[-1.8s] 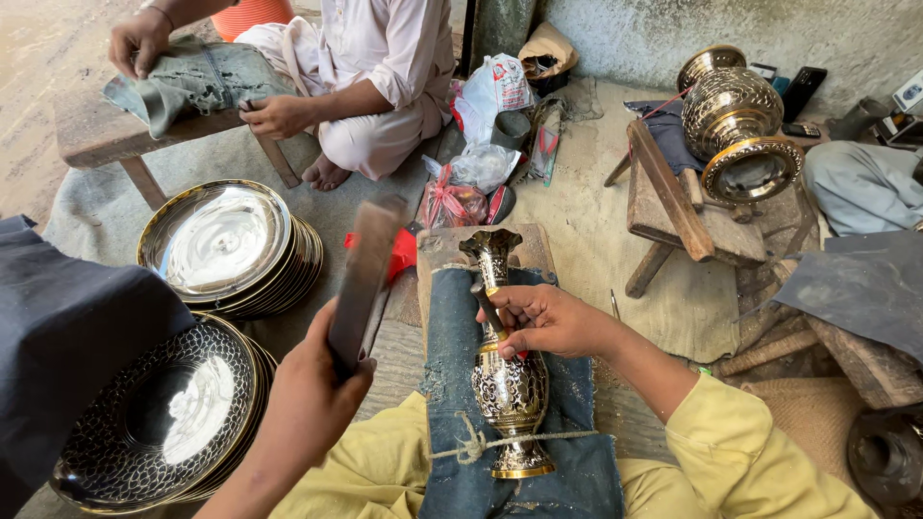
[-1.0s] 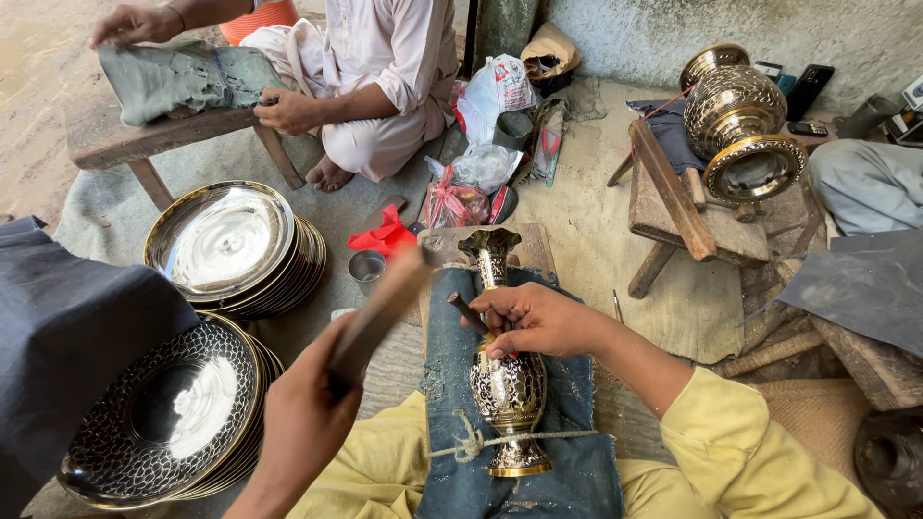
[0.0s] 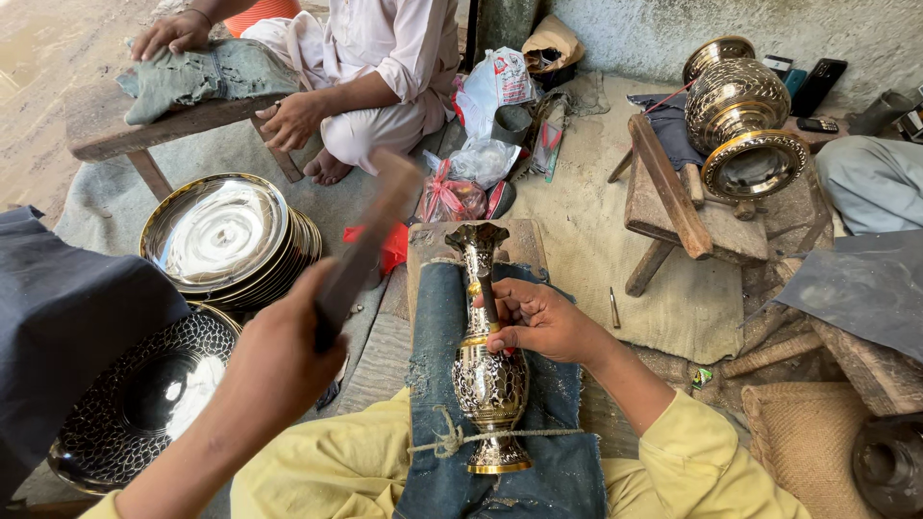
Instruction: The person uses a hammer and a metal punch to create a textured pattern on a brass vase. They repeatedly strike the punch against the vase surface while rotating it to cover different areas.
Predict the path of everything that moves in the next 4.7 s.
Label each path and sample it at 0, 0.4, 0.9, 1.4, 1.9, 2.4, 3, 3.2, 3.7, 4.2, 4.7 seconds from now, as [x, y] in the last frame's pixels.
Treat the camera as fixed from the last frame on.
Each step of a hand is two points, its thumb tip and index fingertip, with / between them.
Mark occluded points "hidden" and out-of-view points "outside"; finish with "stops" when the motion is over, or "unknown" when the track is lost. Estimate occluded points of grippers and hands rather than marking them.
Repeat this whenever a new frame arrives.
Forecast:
wooden striking stick: [350, 274] [362, 306] [357, 324] [318, 354] [338, 359] [443, 349] [383, 447] [373, 444] [357, 465] [329, 455] [311, 433]
metal punch with red tip: [489, 304] [488, 305] [489, 310] [488, 308] [483, 310] [545, 276] [505, 353] [481, 364] [463, 382] stops
slender patterned brass vase: [489, 360] [489, 360] [489, 360] [489, 360] [489, 360] [496, 341] [490, 364] stops
left hand: [344, 337]/[336, 258] [330, 354]/[352, 259] [338, 358]/[365, 264] [314, 363]/[348, 280] [328, 380]/[340, 309] [478, 363]/[456, 324] [438, 477]/[402, 417] [378, 486]/[352, 424] [355, 474]/[362, 401] [333, 464]/[307, 401] [340, 466]/[302, 403]
right hand: [491, 347]/[476, 307] [492, 350]/[474, 311] [498, 347]/[478, 302] [495, 349]/[476, 316] [487, 346]/[477, 317] [522, 283]/[539, 264] [498, 387]/[494, 355] [484, 399]/[466, 358] [478, 410]/[451, 370] [477, 403]/[457, 368] [479, 401]/[459, 361]

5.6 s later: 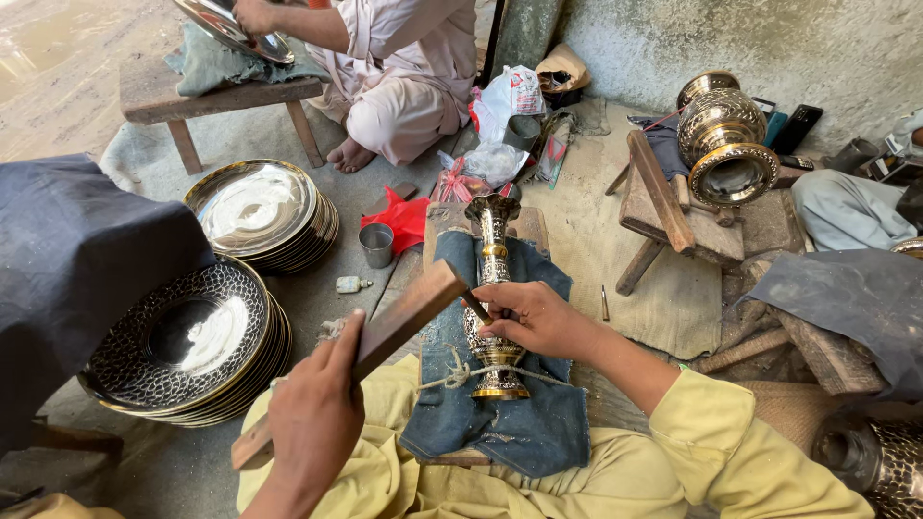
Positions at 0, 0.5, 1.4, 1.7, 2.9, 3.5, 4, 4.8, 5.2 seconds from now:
wooden striking stick: [353, 360] [359, 359] [342, 401] [350, 378] [338, 335] [338, 333] [349, 328] [364, 314] [435, 304]
metal punch with red tip: [479, 310] [481, 313] [498, 313] [505, 287] [479, 296] [478, 292] [477, 295] [478, 304] [561, 245]
left hand: [357, 377]/[350, 310] [351, 389]/[347, 319] [348, 421]/[349, 357] [360, 420]/[342, 362] [345, 347]/[350, 277] [342, 348]/[347, 279] [346, 354]/[354, 283] [371, 332]/[360, 274] [463, 323]/[454, 281]
right hand: [485, 330]/[468, 298] [489, 335]/[473, 305] [493, 332]/[483, 304] [498, 314]/[494, 280] [482, 322]/[474, 285] [481, 318]/[470, 284] [483, 324]/[465, 286] [485, 331]/[476, 293] [536, 247]/[558, 231]

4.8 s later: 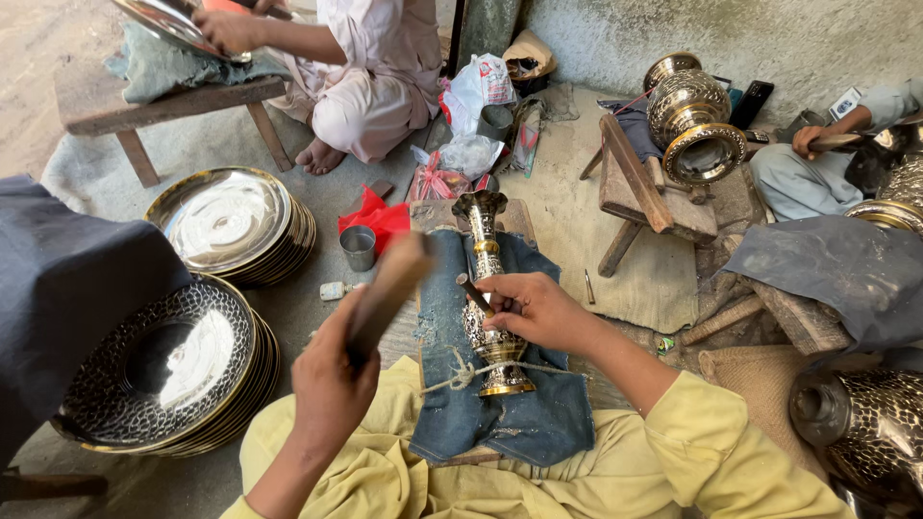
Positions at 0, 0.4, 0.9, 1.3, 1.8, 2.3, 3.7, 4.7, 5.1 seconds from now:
wooden striking stick: [368, 320] [432, 302] [455, 271] [393, 285] [358, 338] [353, 291] [368, 289] [406, 256] [424, 262]
metal punch with red tip: [477, 297] [551, 231] [558, 240] [508, 267] [488, 271] [487, 265] [494, 268] [503, 276] [520, 256]
left hand: [376, 337]/[360, 280] [463, 318]/[448, 277] [480, 295]/[455, 243] [385, 325]/[383, 263] [357, 336]/[388, 279] [350, 299]/[374, 239] [363, 311]/[382, 238] [391, 285]/[416, 215] [459, 309]/[444, 264]
right hand: [487, 323]/[474, 287] [527, 235]/[546, 217] [530, 253]/[545, 232] [501, 300]/[493, 260] [493, 298]/[478, 263] [490, 298]/[478, 260] [493, 297]/[481, 260] [498, 305]/[491, 275] [505, 283]/[508, 249]

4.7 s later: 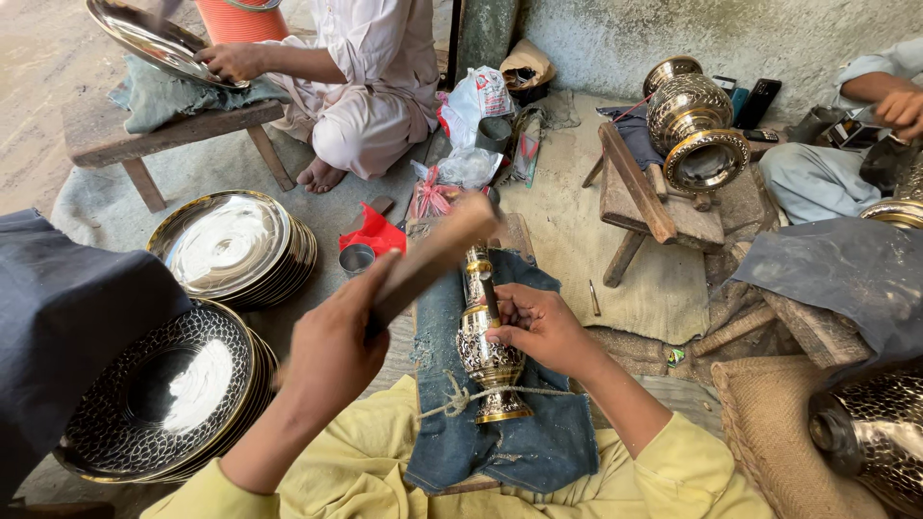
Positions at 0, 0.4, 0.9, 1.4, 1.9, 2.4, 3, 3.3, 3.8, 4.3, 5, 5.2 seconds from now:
wooden striking stick: [387, 296] [410, 295] [401, 233] [390, 274] [392, 260] [386, 277] [393, 274] [416, 238] [425, 240] [442, 276] [409, 230] [423, 206]
metal punch with red tip: [492, 306] [509, 284] [498, 288] [500, 286] [500, 285] [502, 286] [504, 288] [511, 292] [510, 292] [549, 275] [509, 282] [510, 280]
left hand: [373, 325]/[395, 253] [447, 343]/[431, 297] [388, 278]/[400, 208] [381, 287]/[400, 221] [370, 285]/[398, 222] [376, 293]/[399, 225] [384, 296]/[403, 227] [397, 277]/[411, 206] [401, 271]/[431, 229] [427, 323]/[439, 268] [390, 243]/[431, 209] [404, 239]/[428, 205]
right hand: [488, 336]/[480, 305] [495, 313]/[498, 277] [489, 317]/[485, 283] [491, 315]/[487, 283] [491, 314]/[489, 282] [491, 317]/[486, 280] [493, 319]/[490, 280] [497, 324]/[499, 292] [497, 323]/[499, 295] [525, 295]/[536, 268] [498, 309]/[497, 273] [497, 309]/[497, 275]

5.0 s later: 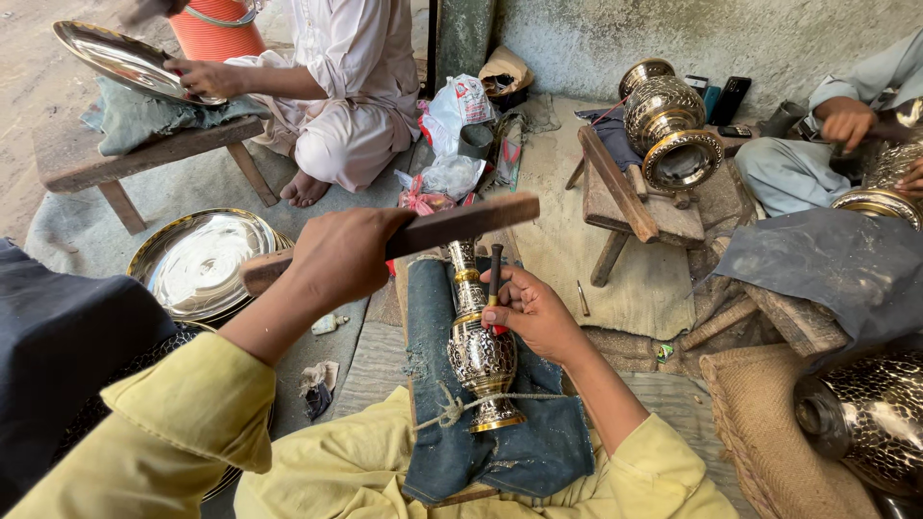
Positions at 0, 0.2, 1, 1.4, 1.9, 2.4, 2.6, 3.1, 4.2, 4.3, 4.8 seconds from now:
wooden striking stick: [392, 239] [404, 215] [399, 237] [393, 239] [397, 247] [388, 251] [391, 253] [396, 239] [430, 215] [425, 218] [449, 189]
metal punch with red tip: [495, 285] [496, 284] [497, 284] [497, 284] [495, 285] [498, 286] [502, 286] [506, 287] [515, 280] stops
left hand: [374, 253]/[413, 218] [387, 248]/[410, 214] [382, 252]/[403, 232] [381, 253]/[400, 235] [382, 260]/[400, 231] [380, 259]/[401, 236] [382, 257]/[407, 232] [395, 232]/[432, 206] [404, 233]/[424, 209] [404, 228]/[424, 212] [428, 214]/[447, 201]
right hand: [485, 312]/[482, 277] [485, 313]/[483, 279] [487, 311]/[484, 281] [485, 312]/[483, 280] [485, 311]/[482, 280] [487, 313]/[484, 281] [488, 314]/[486, 280] [490, 315]/[492, 282] [500, 302]/[504, 270] stops

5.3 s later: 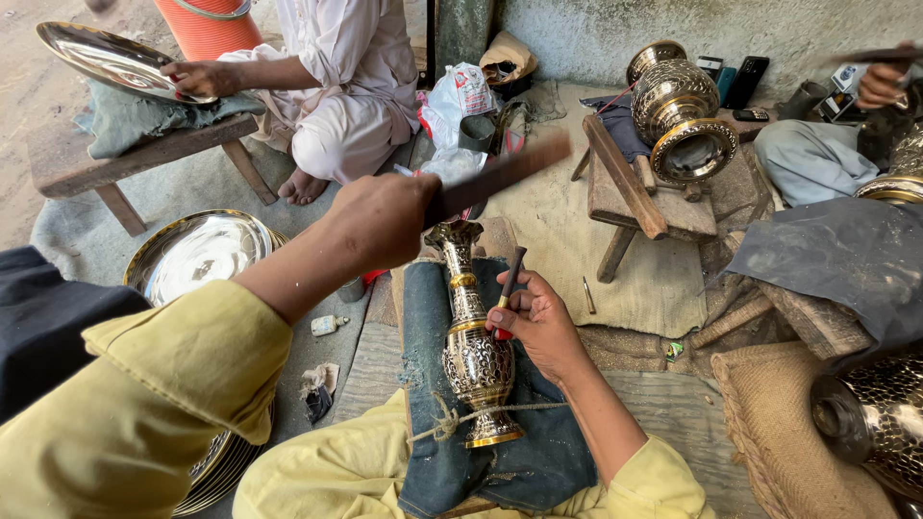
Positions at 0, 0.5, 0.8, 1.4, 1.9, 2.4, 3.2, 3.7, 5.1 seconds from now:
wooden striking stick: [430, 206] [397, 224] [428, 204] [426, 211] [434, 184] [470, 195] [428, 325] [409, 323] [419, 212]
metal punch with red tip: [509, 288] [508, 286] [510, 287] [510, 287] [515, 288] [517, 290] [522, 269] [522, 280] [510, 297]
left hand: [409, 223]/[427, 212] [406, 224]/[420, 222] [405, 222]/[422, 216] [403, 222]/[418, 217] [413, 212]/[431, 193] [460, 213]/[466, 208] [455, 352]/[442, 315] [432, 356]/[422, 322] [417, 226]/[435, 211]
right hand: [490, 311]/[496, 282] [491, 310]/[497, 278] [492, 310]/[498, 277] [493, 311]/[498, 276] [495, 312]/[502, 278] [495, 312]/[509, 285] [502, 276]/[517, 259] [503, 298]/[516, 271] [486, 314]/[505, 282]

